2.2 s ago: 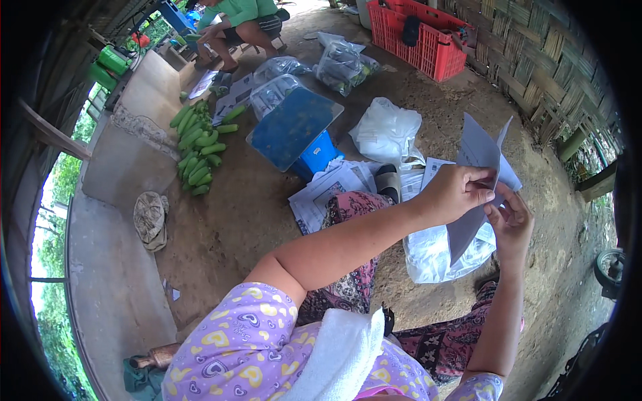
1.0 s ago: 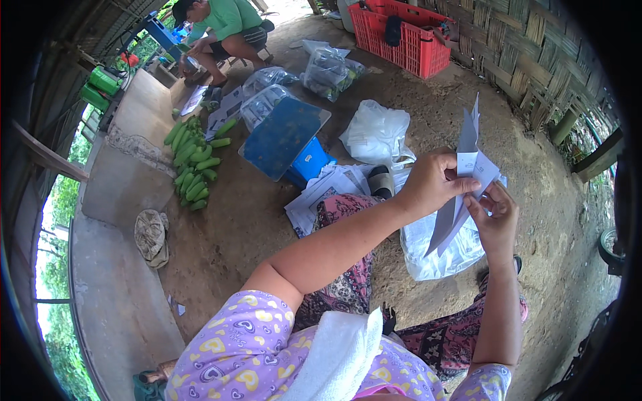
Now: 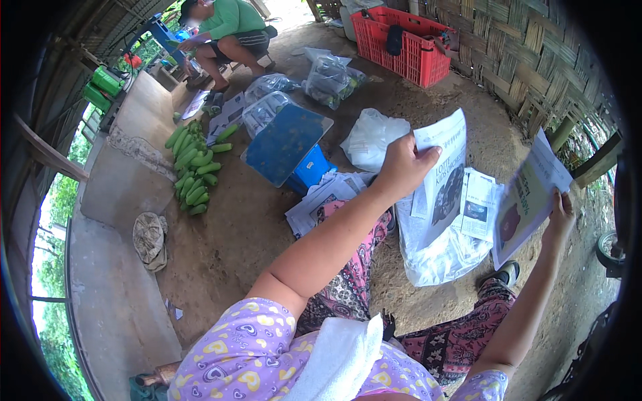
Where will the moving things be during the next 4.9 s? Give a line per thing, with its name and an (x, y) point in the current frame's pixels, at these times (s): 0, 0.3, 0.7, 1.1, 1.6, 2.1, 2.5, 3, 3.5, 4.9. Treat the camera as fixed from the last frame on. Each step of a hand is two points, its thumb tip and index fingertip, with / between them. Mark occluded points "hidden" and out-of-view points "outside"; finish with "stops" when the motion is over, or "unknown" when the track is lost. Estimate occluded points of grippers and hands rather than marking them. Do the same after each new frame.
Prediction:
bunch of newspaper sheets with picture grid: (439, 178) (479, 188) (483, 167) (439, 146) (329, 183) (341, 198) stops
bunch of newspaper sheets with car photo: (480, 206) (480, 206) (480, 206) (480, 206) (480, 206) (480, 206) (482, 207) (492, 205) (497, 177) (489, 198)
left hand: (437, 151)/(434, 143) (467, 181)/(462, 172) (483, 196)/(474, 155) (408, 121)/(399, 124) (301, 193)/(305, 193) (304, 217)/(302, 217) (325, 199)/(323, 194) (328, 196)/(325, 182) (398, 162)/(406, 134) (493, 194)/(487, 162)
right hand: (557, 191)/(555, 186) (491, 188)/(490, 187) (507, 189)/(494, 156) (503, 184)/(498, 172) (498, 215)/(498, 214) (479, 242)/(477, 245) (486, 244)/(486, 243) (511, 229)/(513, 228) (549, 180)/(547, 174) (491, 190)/(488, 178)

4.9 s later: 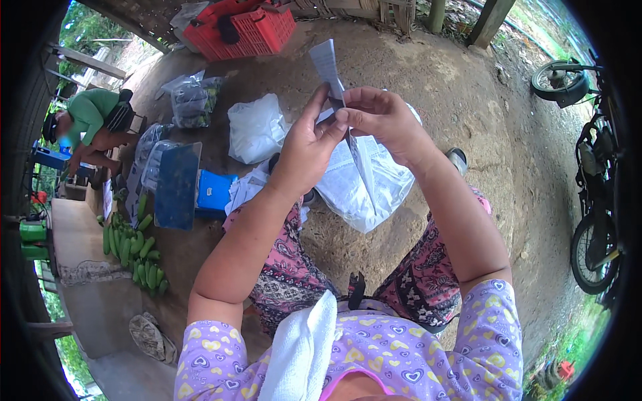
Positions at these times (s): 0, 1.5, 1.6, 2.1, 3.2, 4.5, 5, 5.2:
bunch of newspaper sheets with car photo: (344, 125) (342, 130) (343, 130) (343, 125) (309, 127) (286, 137) (346, 146) (348, 146)
left hand: (346, 118)/(329, 90) (343, 128)/(329, 90) (343, 128)/(330, 90) (341, 129)/(331, 92) (297, 110)/(302, 98) (286, 106)/(291, 85) (341, 115)/(342, 103) (342, 115)/(345, 107)
right hand: (339, 116)/(338, 104) (344, 112)/(340, 107) (344, 112)/(340, 107) (349, 111)/(344, 111) (453, 78)/(458, 54) (441, 90)/(438, 90) (351, 121)/(349, 115) (348, 126)/(350, 115)

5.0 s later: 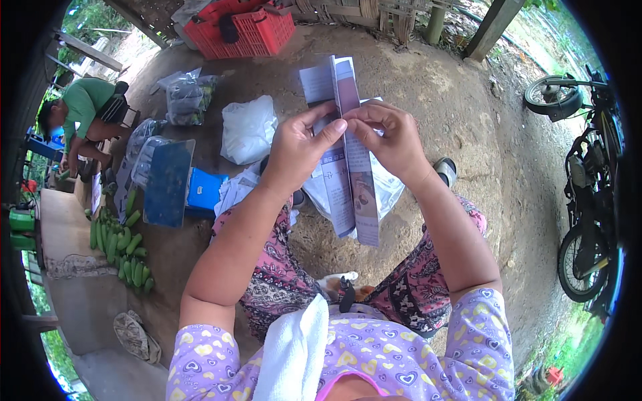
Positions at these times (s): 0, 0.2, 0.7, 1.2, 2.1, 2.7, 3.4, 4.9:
bunch of newspaper sheets with car photo: (343, 150) (345, 151) (316, 148) (287, 150) (330, 160) (326, 161) (323, 173) (310, 136)
newspaper piece with colourful advert: hidden hidden (378, 143) (358, 181) (389, 174) stops
left hand: (341, 120)/(342, 108) (342, 120)/(345, 112) (315, 120)/(313, 120) (291, 119)/(286, 117) (331, 143)/(327, 136) (329, 144)/(324, 137) (328, 117)/(341, 128) (280, 115)/(281, 114)
right hand: (350, 126)/(348, 120) (347, 131)/(349, 120) (376, 114)/(372, 109) (341, 161)/(336, 156) (358, 114)/(358, 90) (356, 111)/(359, 95) (345, 124)/(350, 115) (358, 108)/(358, 96)

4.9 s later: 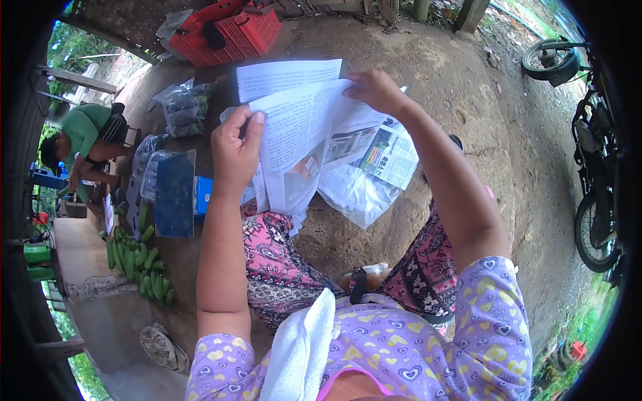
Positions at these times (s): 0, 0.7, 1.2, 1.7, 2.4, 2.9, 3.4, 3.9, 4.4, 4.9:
bunch of newspaper sheets with car photo: (299, 130) (306, 136) (301, 122) (305, 143) (362, 192) (359, 184) (350, 187) (310, 145) (274, 126) (307, 131)
left hand: (262, 115)/(263, 113) (226, 107)/(229, 105) (215, 107)/(217, 106) (245, 103)/(235, 83) (336, 158)/(321, 146) (330, 141)/(316, 137) (320, 170)/(310, 155) (274, 134)/(266, 132) (247, 117)/(249, 122) (294, 104)/(290, 116)
right hand: (346, 95)/(345, 83) (372, 91)/(371, 87) (369, 88)/(368, 85) (356, 119)/(354, 117) (339, 143)/(333, 139) (330, 130)/(328, 123) (379, 135)/(380, 124) (448, 78)/(447, 76) (461, 54)/(464, 38) (349, 63)/(350, 61)

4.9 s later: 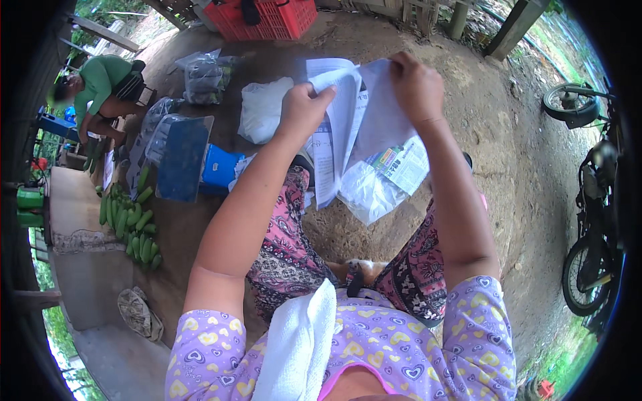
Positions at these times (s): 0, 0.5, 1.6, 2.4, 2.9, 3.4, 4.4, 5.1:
bunch of newspaper sheets with car photo: (336, 120) (349, 117) (341, 133) (343, 102) (248, 154) (254, 174) stops
newspaper sheet with group photo: hidden hidden hidden (428, 62) (433, 45) (421, 67) (349, 108) (349, 77)
left hand: (333, 90)/(325, 102) (347, 99)/(337, 113) (343, 91)/(338, 93) (299, 81)/(284, 78) (225, 184)/(225, 188) (232, 213)/(223, 217) (348, 98)/(348, 78) (358, 100)/(338, 61)
right hand: (395, 64)/(395, 62) (356, 88)/(361, 87) (353, 111)/(346, 98) (432, 69)/(431, 63) (484, 61)/(485, 59) (473, 71)/(471, 69) (358, 88)/(358, 80) (356, 81)/(351, 77)

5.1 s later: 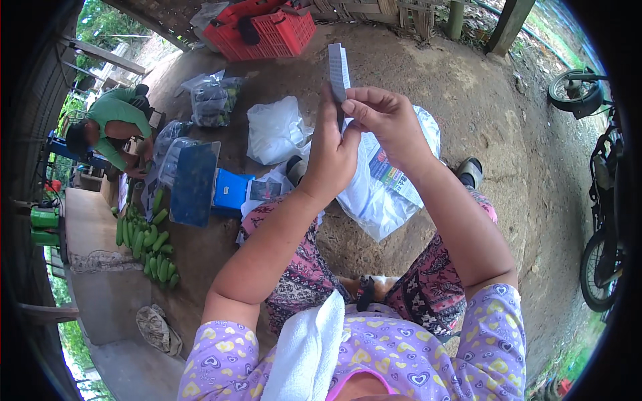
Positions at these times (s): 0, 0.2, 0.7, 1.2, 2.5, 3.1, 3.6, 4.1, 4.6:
newspaper sheet with group photo: (340, 100) (354, 114) (360, 135) (373, 150) (373, 153) (373, 154) (368, 135) (366, 127) (359, 130)
left hand: (352, 123)/(329, 85) (348, 113)/(344, 87) (342, 117)/(352, 114) (354, 127)/(361, 127) (358, 129)/(364, 130) (356, 128)/(363, 130) (343, 127)/(342, 82) (343, 133)/(340, 81) (318, 107)/(326, 102)
right hand: (346, 105)/(342, 100) (348, 110)/(342, 104) (377, 104)/(375, 73) (371, 110)/(368, 77) (371, 111)/(368, 83) (372, 110)/(366, 87) (364, 97)/(364, 95) (378, 88)/(365, 90) (373, 109)/(367, 108)

